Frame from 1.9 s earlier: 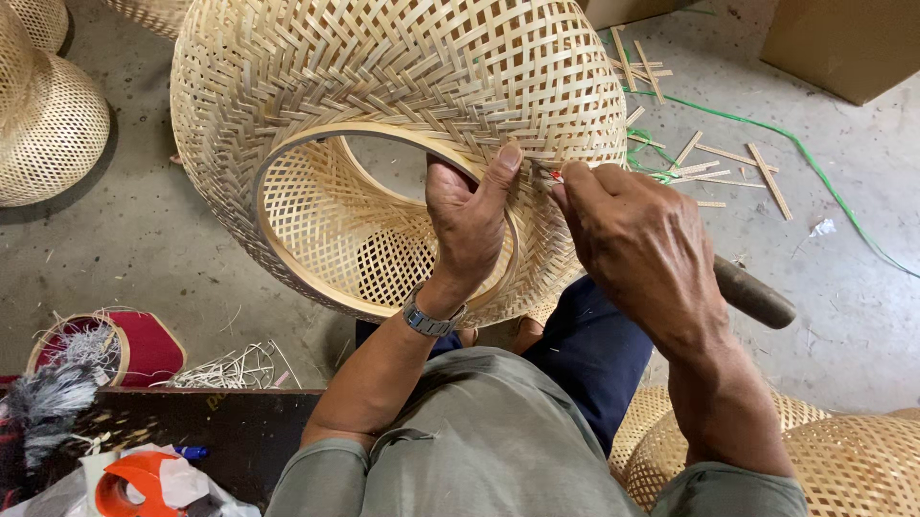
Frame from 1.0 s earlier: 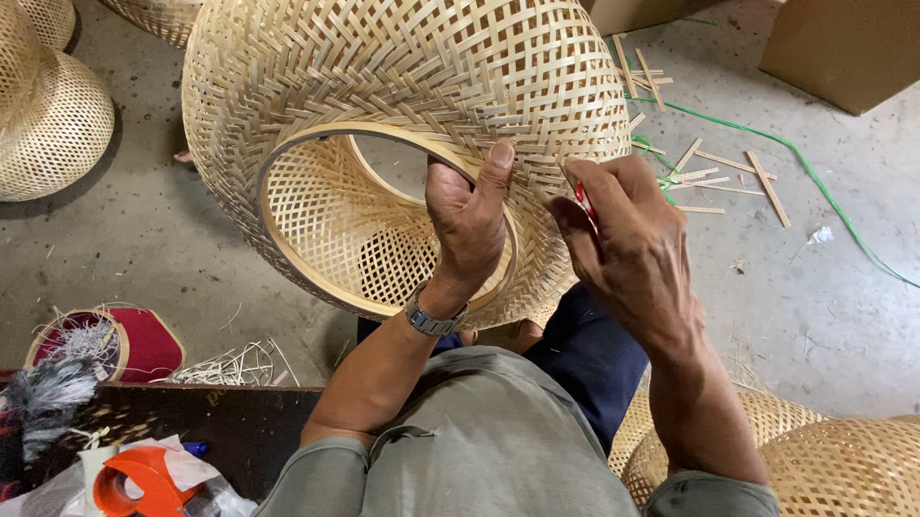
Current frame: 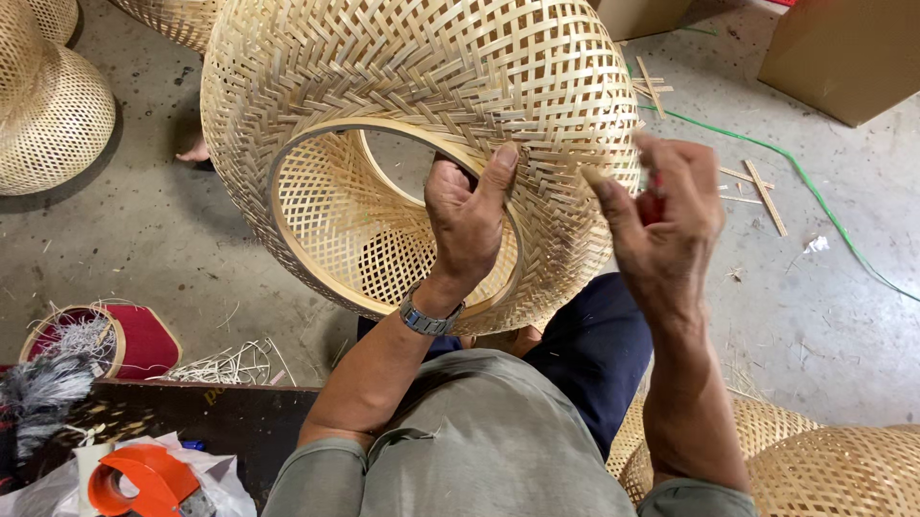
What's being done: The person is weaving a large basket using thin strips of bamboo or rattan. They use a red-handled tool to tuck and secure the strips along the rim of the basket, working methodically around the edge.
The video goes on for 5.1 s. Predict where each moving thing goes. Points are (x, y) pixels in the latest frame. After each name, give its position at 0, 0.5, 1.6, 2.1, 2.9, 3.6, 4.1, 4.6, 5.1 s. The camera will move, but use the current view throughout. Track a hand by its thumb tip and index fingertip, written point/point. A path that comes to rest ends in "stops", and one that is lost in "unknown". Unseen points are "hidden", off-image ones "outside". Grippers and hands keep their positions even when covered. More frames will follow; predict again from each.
large woven bamboo basket: (420, 129) (374, 128) (383, 122) (386, 126) (369, 120) stops
knife with red band and long handle: (654, 215) (606, 241) (615, 251) (603, 330) (590, 228) (568, 232) stops
left hand: (507, 155)/(492, 199) (499, 141)/(489, 120) (510, 175)/(486, 145) (477, 168)/(475, 170) (491, 156)/(494, 170) (490, 159)/(494, 170) (509, 163)/(511, 158) (505, 162)/(504, 161) (504, 169)/(494, 175)
right hand: (591, 185)/(625, 147) (564, 203)/(600, 152) (573, 223)/(611, 165) (631, 269)/(591, 265) (560, 222)/(571, 159) (529, 218)/(549, 161) (534, 226)/(550, 182) (529, 224)/(544, 182) (529, 227)/(541, 186)

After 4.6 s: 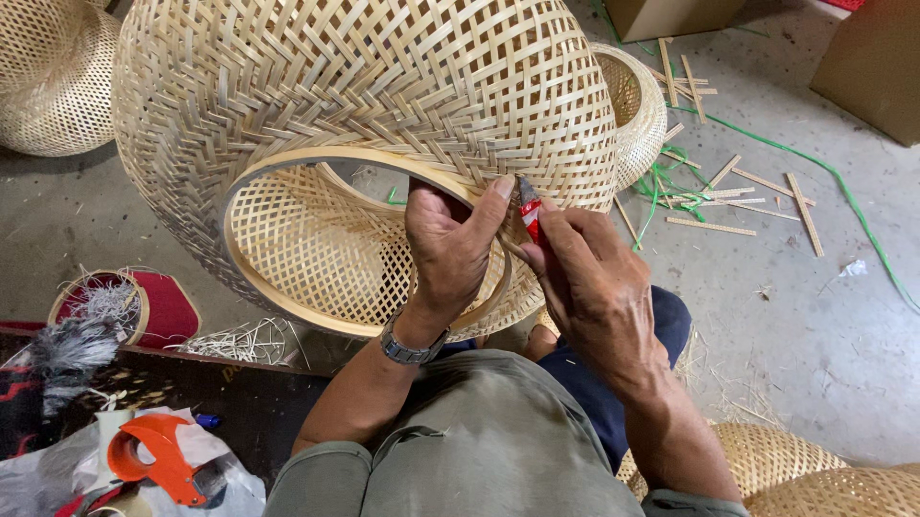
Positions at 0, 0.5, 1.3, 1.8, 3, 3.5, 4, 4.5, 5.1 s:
knife with red band and long handle: (562, 267) (560, 270) (565, 277) (590, 286) (621, 274) (607, 250) (596, 255) (611, 266) (661, 257)
left hand: (502, 186)/(502, 184) (502, 192)/(491, 197) (506, 192)/(488, 188) (504, 196)/(482, 196) (514, 194)/(497, 181) (514, 194)/(494, 184) (513, 196)/(495, 184) (511, 193)/(485, 184) (513, 196)/(488, 181)
right hand: (522, 253)/(540, 211) (522, 256)/(537, 216) (527, 260)/(544, 216) (546, 257)/(552, 222) (554, 236)/(564, 201) (539, 227)/(547, 190) (531, 229)/(545, 190) (558, 243)/(562, 201) (568, 215)/(582, 213)

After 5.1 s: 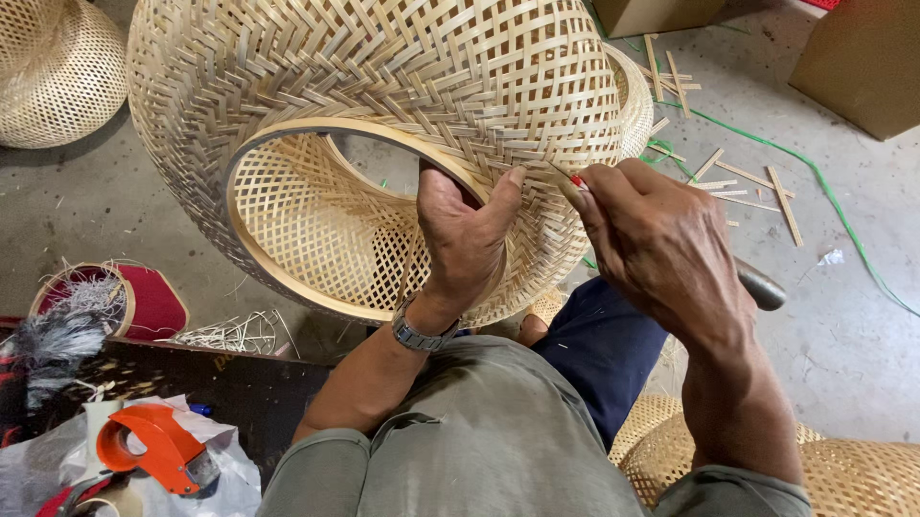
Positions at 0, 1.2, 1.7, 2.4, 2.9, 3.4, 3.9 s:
knife with red band and long handle: (664, 234) (682, 224) (590, 247) (595, 241) (592, 250) (605, 252) (586, 235)
left hand: (518, 176)/(493, 161) (510, 175)/(500, 167) (497, 146)/(486, 169) (501, 147)/(496, 166) (498, 152)/(490, 176) (512, 169)/(497, 164) (516, 167)/(500, 158)
right hand: (575, 193)/(587, 193) (572, 189)/(610, 207) (544, 221)/(561, 172) (531, 214)/(544, 167) (528, 222)/(545, 168) (562, 220)/(574, 177) (537, 192)/(538, 166)

